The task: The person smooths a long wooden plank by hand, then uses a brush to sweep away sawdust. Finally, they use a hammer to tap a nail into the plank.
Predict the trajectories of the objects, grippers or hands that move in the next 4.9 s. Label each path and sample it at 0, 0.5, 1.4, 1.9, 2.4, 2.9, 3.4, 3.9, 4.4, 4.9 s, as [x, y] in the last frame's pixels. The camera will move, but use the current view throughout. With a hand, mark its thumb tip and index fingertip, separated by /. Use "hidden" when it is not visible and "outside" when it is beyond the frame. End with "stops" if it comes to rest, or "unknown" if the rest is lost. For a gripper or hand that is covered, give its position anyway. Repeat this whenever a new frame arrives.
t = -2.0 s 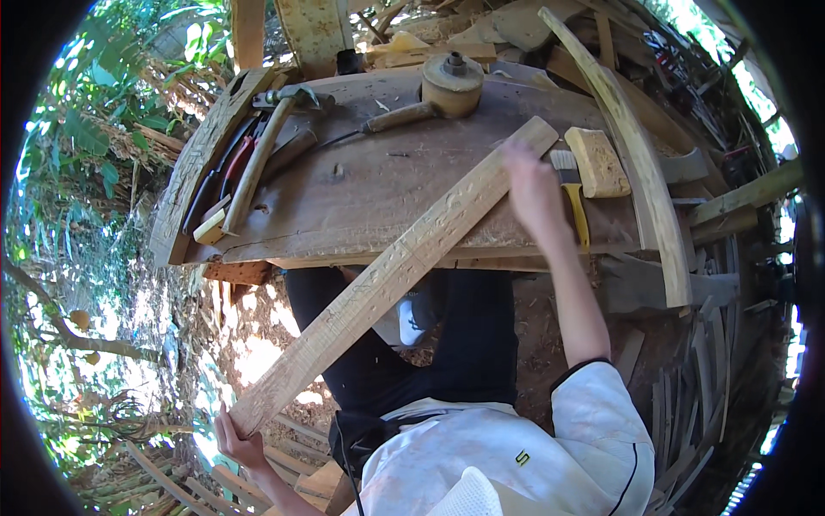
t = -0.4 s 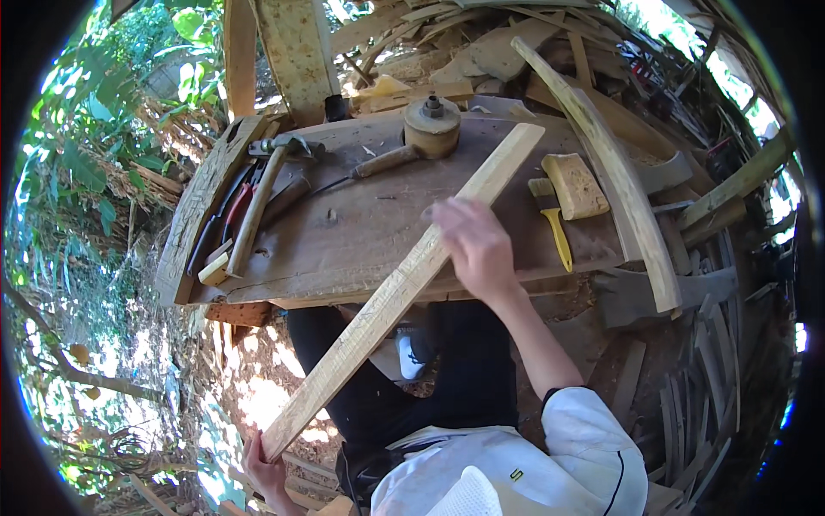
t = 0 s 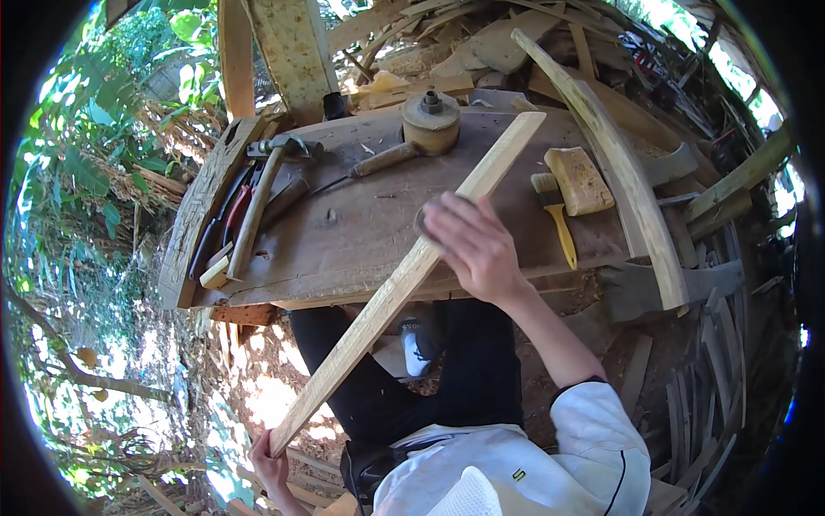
long flat wooden plank: [402, 281] [400, 282] [400, 293] [411, 282] [414, 293] [383, 282] [380, 265] [388, 266] stops
yellow-handled paintbrush: [556, 213] [556, 213] [556, 213] [556, 213] [556, 213] [556, 213] [556, 213] [557, 213] [555, 216] [475, 245]
small gray-brown sandpaper piece: [425, 222] [461, 172] [439, 196] [458, 200] [474, 204] [387, 263] [422, 211] [580, 170] stops
left hand: [278, 443]/[270, 430] [277, 447]/[270, 436] [285, 450]/[275, 438] [288, 443]/[272, 430] [278, 434]/[256, 419] [268, 445]/[245, 425] [262, 430]/[236, 405] [270, 415]/[235, 386] [295, 394]/[242, 361] [355, 334]/[351, 289]
right hand: [447, 234]/[437, 212] [464, 203]/[456, 181] [443, 228]/[436, 209] [325, 429]/[308, 411] [471, 235]/[466, 212] [393, 290]/[392, 256] [440, 239]/[434, 213] [570, 234]/[583, 239] [571, 234]/[578, 236] [515, 248]/[509, 233]

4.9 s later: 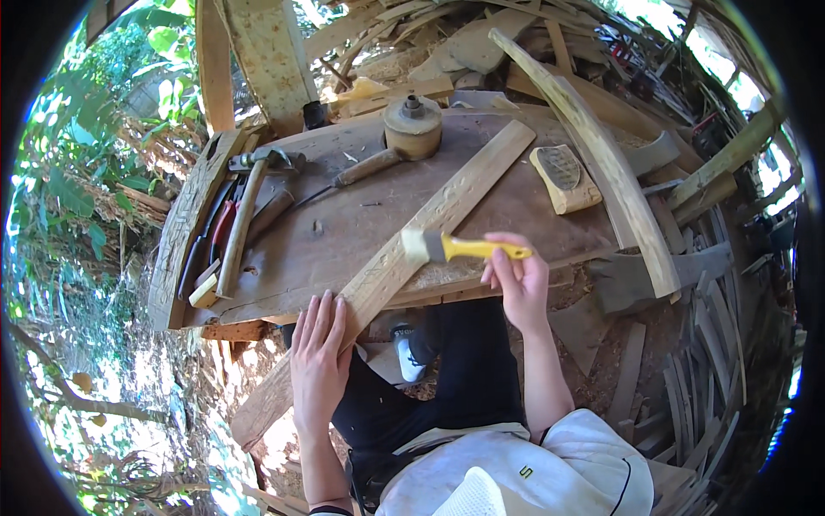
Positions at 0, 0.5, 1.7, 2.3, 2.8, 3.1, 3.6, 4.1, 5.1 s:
long flat wooden plank: [380, 279] [365, 293] [352, 300] [348, 297] [350, 297] [346, 298] [352, 295] [344, 298] [347, 304]
yellow-handled paintbrush: [462, 248] [495, 204] [471, 229] [501, 183] [525, 141] [525, 124] [552, 108] [536, 95] [503, 128]
left hand: [347, 346]/[340, 301] [310, 392]/[285, 348] [291, 419]/[262, 378] [289, 422]/[260, 383] [291, 423]/[263, 385] [291, 423]/[260, 385] [294, 422]/[262, 386] [293, 424]/[261, 387] [302, 423]/[270, 385]
right hand: [502, 248]/[495, 234] [521, 221]/[515, 209] [510, 221]/[501, 215] [533, 158]/[529, 160] [537, 102]/[536, 105] [532, 99]/[533, 105] [558, 83]/[562, 85] [531, 91]/[533, 93] [506, 132]/[503, 128]

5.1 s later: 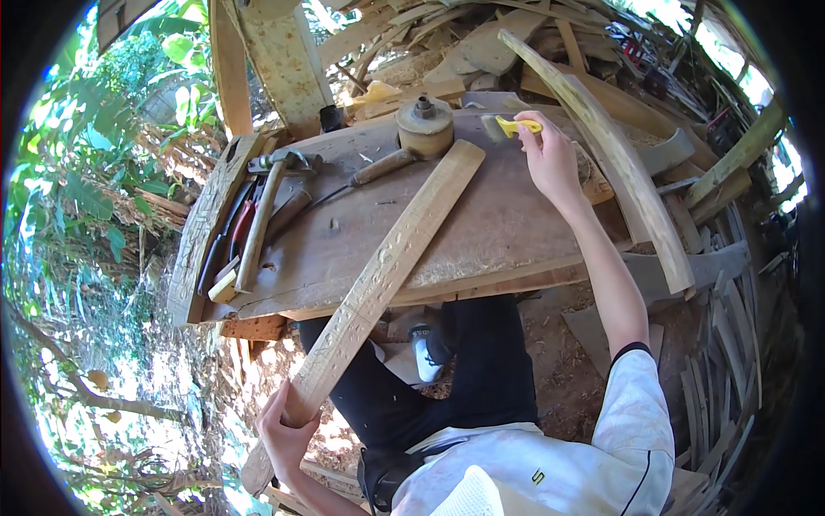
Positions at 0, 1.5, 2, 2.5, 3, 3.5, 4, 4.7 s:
long flat wooden plank: [362, 302] [388, 267] [388, 272] [385, 271] [382, 282] [380, 288] [380, 290] [389, 267]
yellow-handled paintbrush: [511, 126] [352, 331] [349, 350] [394, 293] [349, 353] [317, 448] [370, 324] [384, 304]
left hand: [315, 418]/[285, 380] [315, 425]/[271, 398] [302, 432]/[261, 402] [232, 450]/[247, 404] [227, 449]/[250, 405] [228, 455]/[249, 409] [236, 446]/[257, 408] [282, 422]/[272, 407]
right hand: [512, 129]/[509, 126] [381, 345]/[360, 337] [376, 375]/[363, 366] [408, 325]/[400, 308] [383, 367]/[371, 358] [354, 453]/[335, 456] [402, 354]/[396, 339] [420, 323]/[408, 305]

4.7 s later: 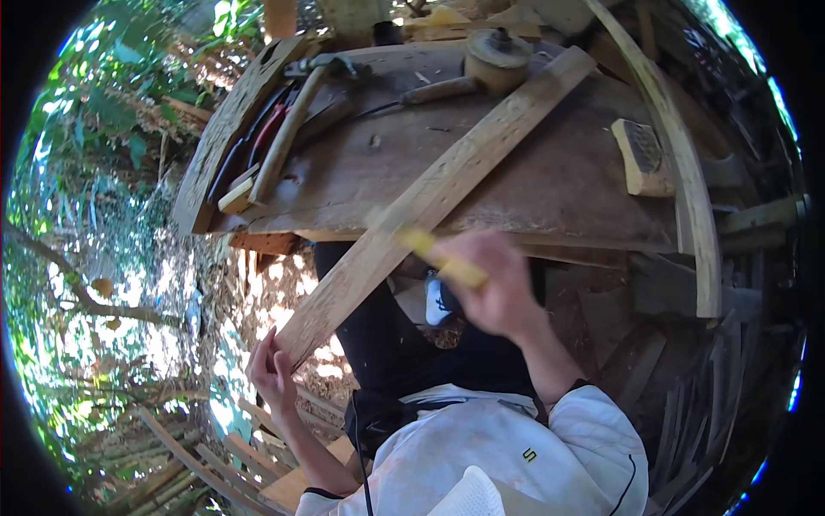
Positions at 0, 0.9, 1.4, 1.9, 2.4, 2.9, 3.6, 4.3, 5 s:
long flat wooden plank: [425, 200] [406, 216] [397, 218] [391, 223] [391, 223] [392, 220] [397, 214] [410, 207] [415, 217]
yellow-handled paintbrush: [420, 243] [557, 106] [572, 92] [556, 104] [532, 118] [578, 58] [616, 57] [555, 88] [512, 140]
left hand: [279, 350]/[271, 331] [230, 371]/[234, 355] [207, 382]/[212, 367] [248, 397]/[217, 370] [251, 390]/[221, 373] [266, 390]/[222, 370] [254, 393]/[227, 370] [258, 368]/[270, 377] [258, 364]/[275, 374]
right hand: [455, 272]/[447, 250] [558, 112]/[555, 111] [572, 90]/[571, 88] [558, 108]/[559, 103] [562, 101]/[560, 99] [590, 42]/[592, 49] [626, 46]/[630, 50] [588, 71]/[580, 71] [515, 158]/[515, 147]

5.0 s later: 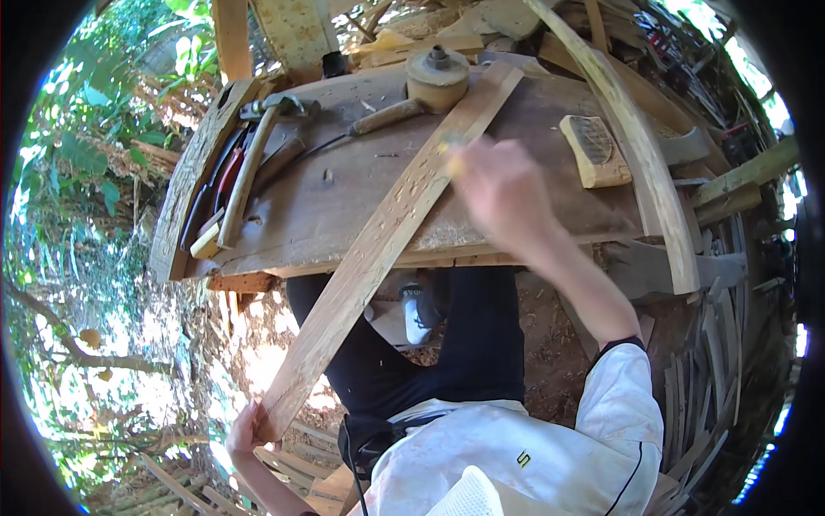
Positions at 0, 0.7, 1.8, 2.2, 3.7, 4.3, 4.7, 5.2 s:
long flat wooden plank: [380, 241] [390, 243] [394, 235] [384, 241] [363, 249] [382, 240] stops
yellow-handled paintbrush: [454, 155] [297, 435] [492, 137] [527, 129] [395, 256] [364, 257] [319, 368] [402, 261]
left hand: [247, 402]/[265, 410] [230, 399]/[280, 403] [238, 401]/[247, 406] [220, 394]/[230, 400] [213, 409]/[217, 407] [244, 385]/[267, 383] [258, 384]/[263, 381] [293, 392]/[274, 391]
right hand: [458, 172]/[458, 161] [325, 445]/[305, 440] [511, 140]/[502, 138] [530, 142]/[528, 133] [398, 292]/[398, 283] [395, 267]/[391, 251] [347, 373]/[339, 361] [424, 298]/[423, 282]

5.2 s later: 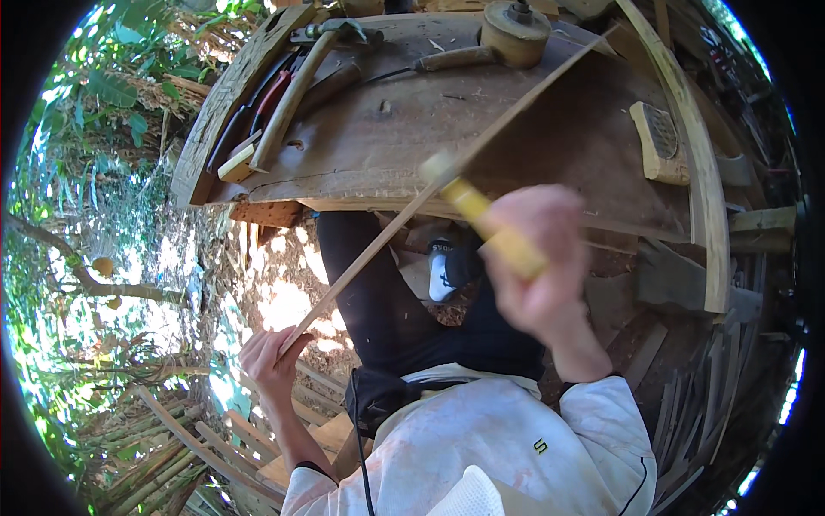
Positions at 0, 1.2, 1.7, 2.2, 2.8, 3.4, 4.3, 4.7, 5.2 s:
long flat wooden plank: [434, 183] [420, 168] [414, 166] [413, 166] [398, 169] [396, 162] stops
yellow-handled paintbrush: [473, 206] [502, 139] [450, 206] [457, 219] [514, 182] [532, 101] [533, 112] [543, 120] [580, 93]
left hand: [310, 333]/[291, 329] [296, 328]/[279, 325] [294, 326]/[278, 322] [294, 326]/[277, 323] [274, 330]/[261, 330] [262, 333]/[249, 331] [262, 334]/[251, 334] [257, 335]/[247, 336] [252, 340]/[244, 342]
right hand: [488, 252]/[493, 233] [501, 183]/[517, 165] [459, 218]/[470, 197] [468, 245]/[473, 224] [509, 194]/[512, 172] [539, 140]/[532, 118] [541, 123]/[541, 106] [554, 96]/[542, 84] [587, 53]/[582, 55]

